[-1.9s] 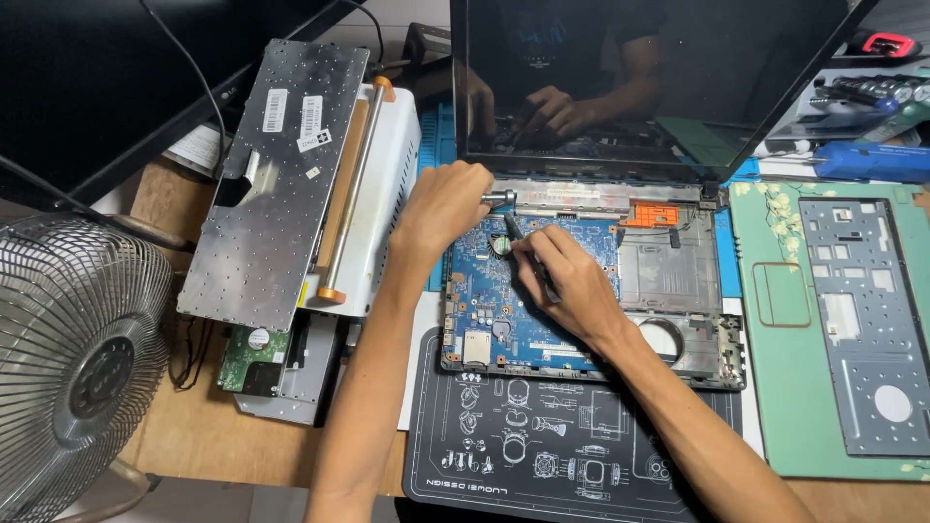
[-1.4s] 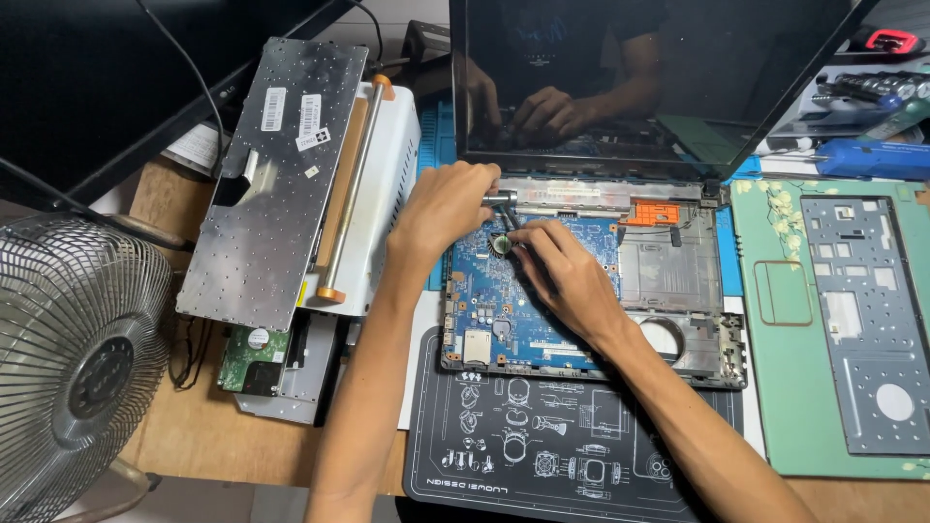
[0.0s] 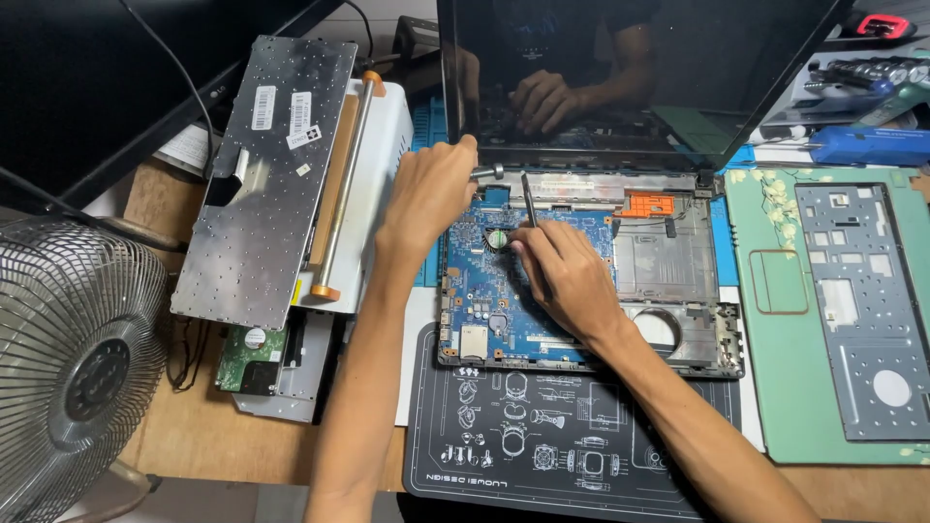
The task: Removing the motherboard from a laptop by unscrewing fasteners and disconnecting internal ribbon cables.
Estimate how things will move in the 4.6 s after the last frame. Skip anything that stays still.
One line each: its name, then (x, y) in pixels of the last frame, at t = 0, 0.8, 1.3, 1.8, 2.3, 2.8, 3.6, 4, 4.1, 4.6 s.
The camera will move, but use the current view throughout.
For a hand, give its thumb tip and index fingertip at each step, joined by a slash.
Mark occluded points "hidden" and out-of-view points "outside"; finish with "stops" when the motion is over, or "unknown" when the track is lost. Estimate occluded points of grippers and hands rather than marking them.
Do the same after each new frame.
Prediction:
metal precision screwdriver: (480, 173) (476, 162) (489, 169) (489, 165) (451, 137) (462, 170) (469, 179) stops
black tweezers: (529, 205) (554, 219) (678, 204) (683, 226) (680, 218) stops
left hand: (468, 180)/(467, 171) (479, 173)/(477, 160) (496, 178)/(491, 164) (494, 168)/(484, 168) (457, 149)/(448, 153) (446, 184)/(447, 191) stops
right hand: (519, 246)/(514, 243) (576, 224)/(574, 219) (675, 228)/(691, 213) (654, 225)/(675, 207) (613, 240)/(614, 235) (614, 239)/(615, 233) (611, 241)/(614, 241) (612, 239)/(615, 243) (611, 240)/(614, 241) (616, 233)/(611, 237)

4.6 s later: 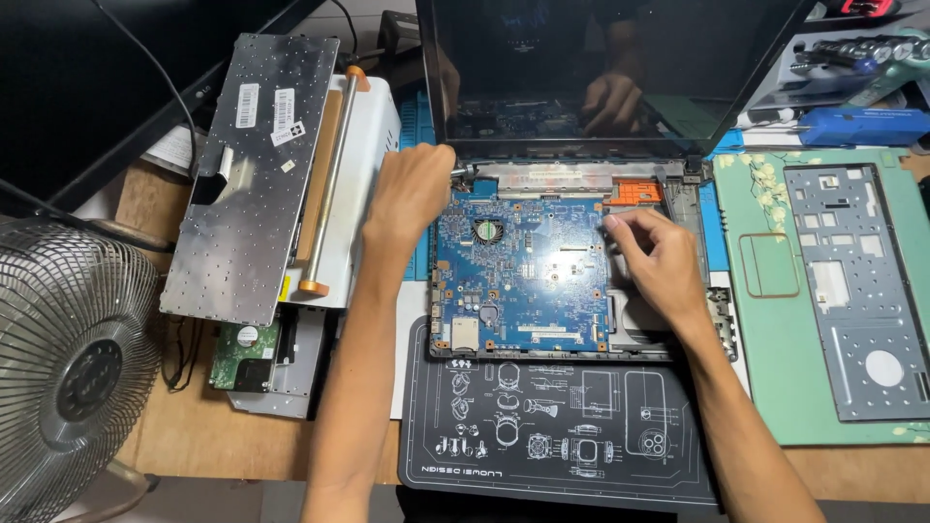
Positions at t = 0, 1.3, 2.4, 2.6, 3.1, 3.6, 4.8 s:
blue laptop motherboard: (517, 275) (522, 269) (575, 358) (566, 351) (566, 351) (562, 333) (563, 293)
metal precision screwdriver: (458, 171) (455, 168) (438, 131) (439, 109) (496, 13) (501, 59) (496, 80)
left hand: (433, 180)/(436, 189) (448, 178)/(445, 177) (433, 130)/(437, 127) (421, 113)/(438, 85) (457, 30)/outside (460, 75)/outside (458, 97)/outside
right hand: (605, 222)/(600, 226) (602, 243)/(594, 223) (607, 264)/(592, 256) (602, 266)/(585, 261) (601, 264)/(584, 262) (603, 253)/(592, 249) (628, 229)/(616, 215)

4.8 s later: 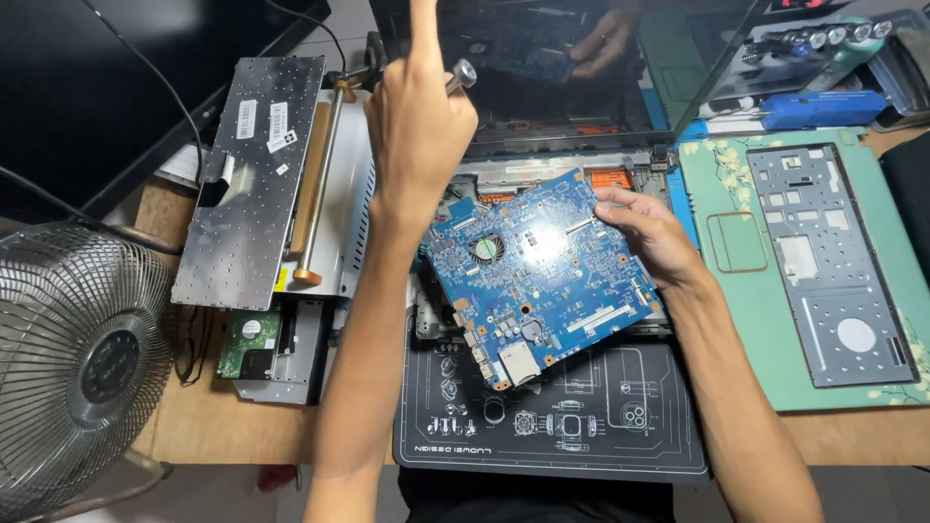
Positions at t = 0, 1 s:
blue laptop motherboard: (538, 276) (584, 244)
metal precision screwdriver: (455, 80) (460, 250)
left hand: (424, 97)/outside (461, 237)/(467, 229)
right hand: (594, 213)/(584, 202) (657, 195)/(641, 182)

